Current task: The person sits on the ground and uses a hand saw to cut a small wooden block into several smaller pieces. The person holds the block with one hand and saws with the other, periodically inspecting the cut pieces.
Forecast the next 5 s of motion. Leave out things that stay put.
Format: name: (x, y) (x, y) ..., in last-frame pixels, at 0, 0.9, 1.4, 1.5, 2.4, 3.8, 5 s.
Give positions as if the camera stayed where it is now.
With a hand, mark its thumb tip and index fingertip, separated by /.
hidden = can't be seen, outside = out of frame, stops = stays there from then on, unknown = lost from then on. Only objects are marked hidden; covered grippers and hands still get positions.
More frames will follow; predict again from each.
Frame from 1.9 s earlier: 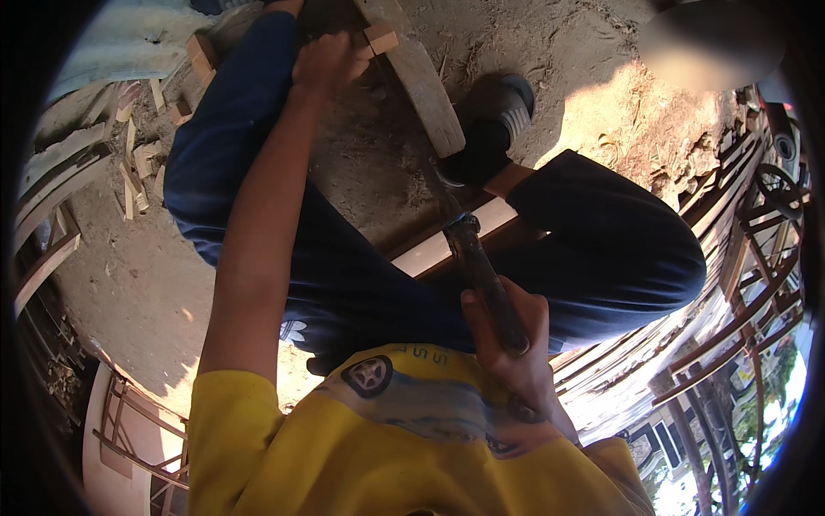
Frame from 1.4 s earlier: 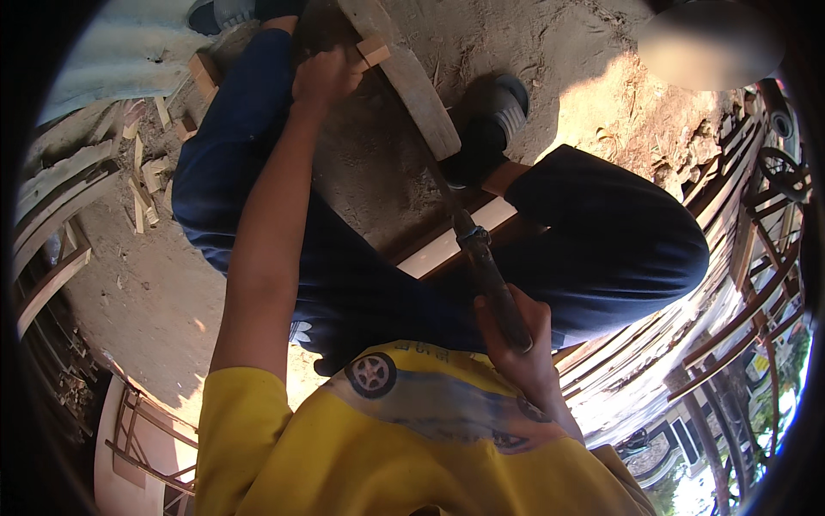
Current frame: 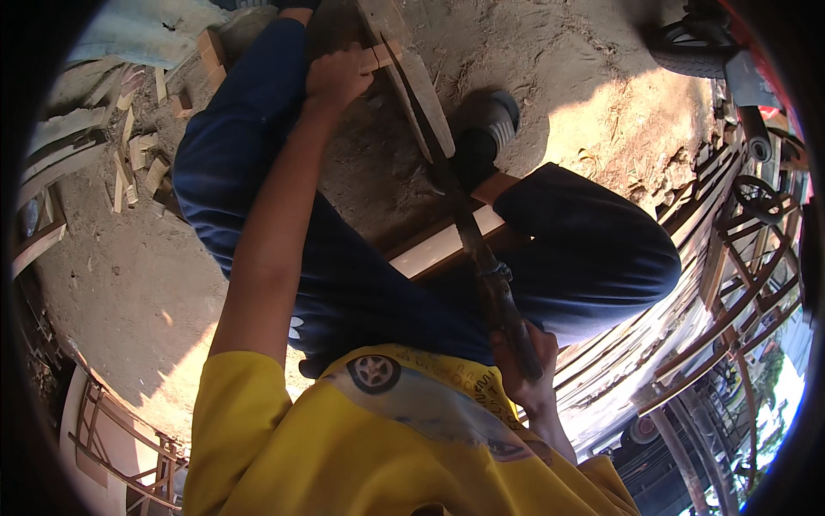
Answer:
hand saw: (464, 219) (460, 217) (440, 181) (455, 227) (420, 204) (443, 190) hidden
long wooden block with saw cuts: (331, 77) (330, 75) (327, 73) (327, 77) (323, 79) (323, 78) (325, 100)
left hand: (368, 71)/(355, 54) (352, 44)/(344, 55) (352, 45)/(342, 56) (353, 47)/(342, 59) (351, 50)/(338, 62) (352, 45)/(340, 63) (387, 81)/(362, 71)
right hand: (496, 343)/(500, 341) (492, 325)/(488, 317) (475, 303)/(464, 280) (480, 321)/(474, 305) (452, 306)/(456, 314) (469, 288)/(472, 292) (711, 279)/(690, 282)

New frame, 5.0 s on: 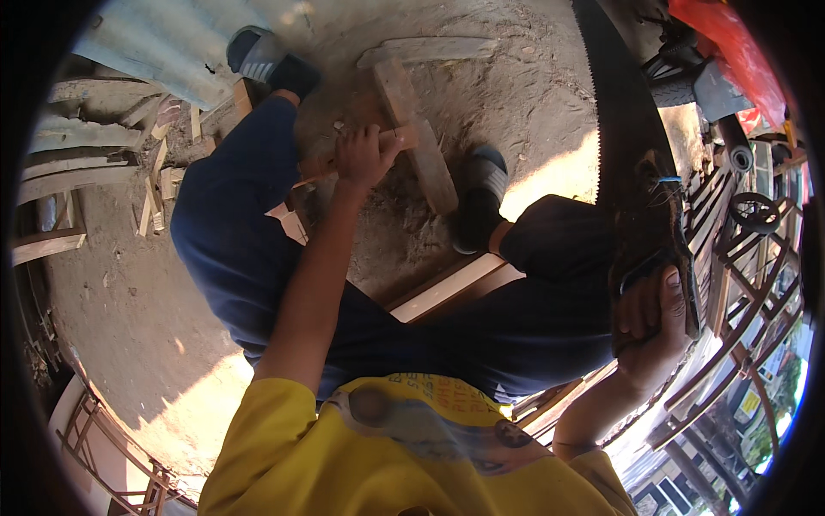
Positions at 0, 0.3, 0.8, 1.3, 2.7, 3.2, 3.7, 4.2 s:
hand saw: (632, 148) (639, 113) (653, 141) (648, 143) (569, 149) (535, 157) stops
long wooden block with saw cuts: (346, 157) (329, 163) (373, 109) (452, 85) (469, 87) (458, 89) (484, 154) (451, 165)
left hand: (399, 142)/(377, 133) (374, 161)/(356, 141) (426, 96)/(395, 73) (536, 89)/(488, 52) (527, 102)/(485, 74) outside/(477, 44) (464, 59)/(506, 105) (462, 149)/(430, 157)
right hand: (676, 270)/(658, 278) (697, 191)/(686, 210) (702, 221)/(690, 240) (695, 226)/(677, 237) (539, 216)/(547, 216) (644, 198)/(640, 188) (479, 297)/(477, 240) (443, 246)/(454, 224)

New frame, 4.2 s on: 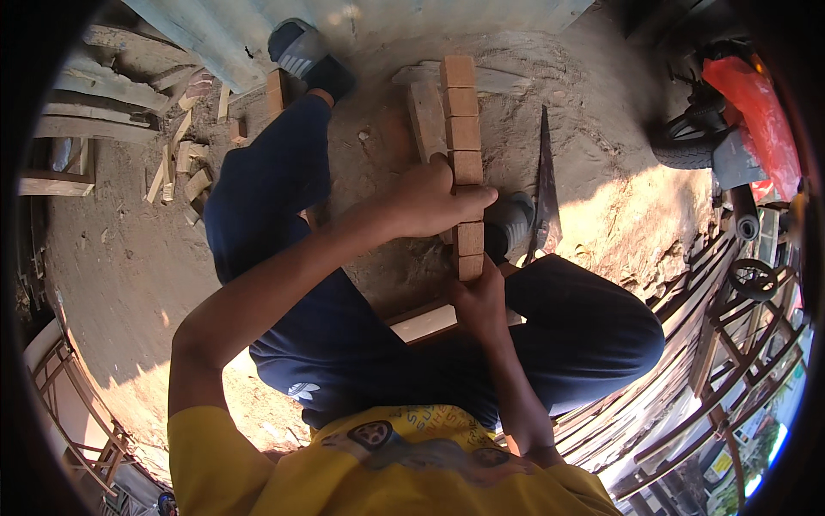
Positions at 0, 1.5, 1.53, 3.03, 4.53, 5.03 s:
long wooden block with saw cuts: (468, 200) (458, 215) (456, 215) (453, 205) (424, 243) (420, 245)
left hand: (483, 187)/(449, 188) (430, 259)/(412, 244) (428, 259)/(411, 243) (409, 249)/(409, 244) (349, 133)/(382, 100) (346, 134)/(378, 100)
right hand: (446, 276)/(459, 257) (444, 259)/(449, 264) (442, 254)/(445, 261) (463, 242)/(479, 230) (403, 302)/(420, 271) (398, 302)/(413, 278)

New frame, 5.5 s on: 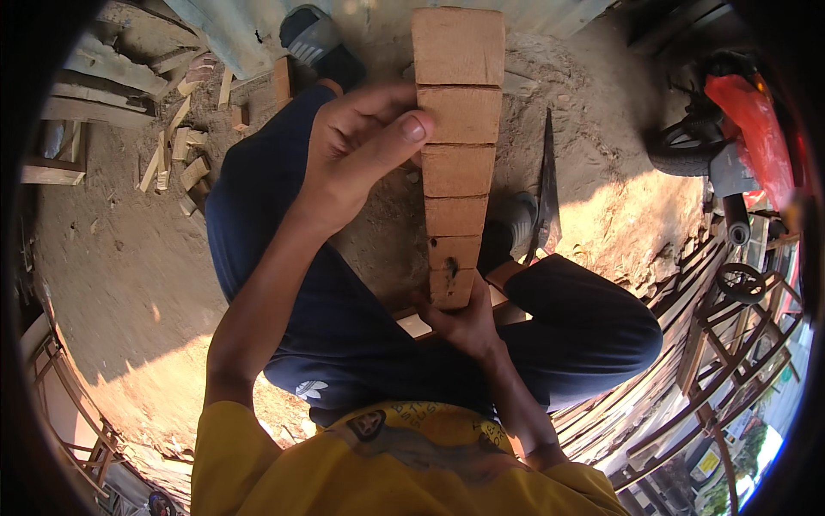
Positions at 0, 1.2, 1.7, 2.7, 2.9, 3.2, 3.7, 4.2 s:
hand saw: (549, 200) (549, 200) (549, 200) (549, 200) (549, 200) (560, 208) (649, 218) (470, 252)
long wooden block with saw cuts: (455, 240) (490, 298) (341, 143) (358, 150) (359, 150) (353, 147) (373, 140) (371, 141)
left hand: (424, 132)/(437, 83) (577, 242)/(563, 148) (399, 143)/(389, 110) (404, 151)/(396, 127) stops
right hand: (415, 301)/(432, 277) (576, 514)/(557, 512) (552, 323)/(558, 319) (551, 340)/(555, 343) (552, 338)/(556, 343) (575, 299)/(578, 307) (668, 294)/(658, 286) (494, 337)/(497, 350)

